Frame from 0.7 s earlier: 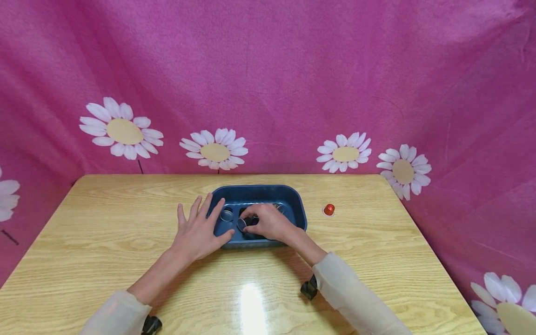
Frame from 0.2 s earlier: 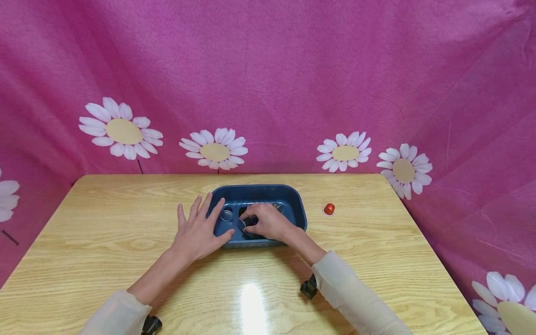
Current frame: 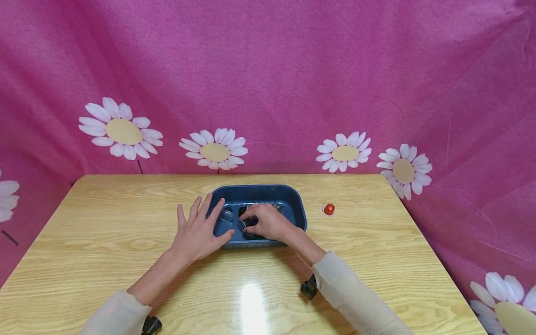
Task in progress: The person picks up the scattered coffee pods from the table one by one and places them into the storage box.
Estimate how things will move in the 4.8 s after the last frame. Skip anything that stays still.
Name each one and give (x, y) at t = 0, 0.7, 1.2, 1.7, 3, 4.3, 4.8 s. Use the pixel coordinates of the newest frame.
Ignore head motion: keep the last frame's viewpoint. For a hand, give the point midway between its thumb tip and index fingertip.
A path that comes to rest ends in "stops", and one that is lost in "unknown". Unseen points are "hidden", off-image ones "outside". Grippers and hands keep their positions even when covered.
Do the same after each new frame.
red coffee pod: (329, 209) (329, 209) (329, 209) (329, 209) (329, 209) (329, 208) (322, 197)
right hand: (246, 223) (246, 222) (258, 209) (282, 200) (327, 203) (329, 207) (321, 197)

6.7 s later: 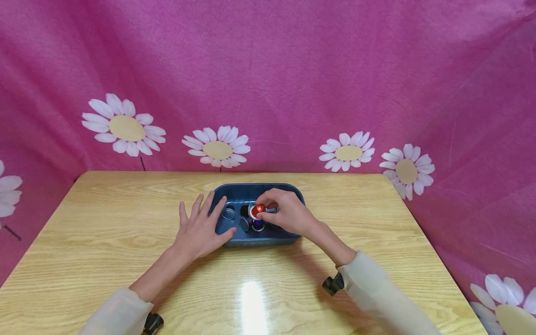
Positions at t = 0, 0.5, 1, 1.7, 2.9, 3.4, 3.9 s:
red coffee pod: (257, 211) (244, 216) (239, 218) (236, 220) stops
right hand: (262, 210) (247, 214) (242, 216) (238, 216) (236, 220) stops

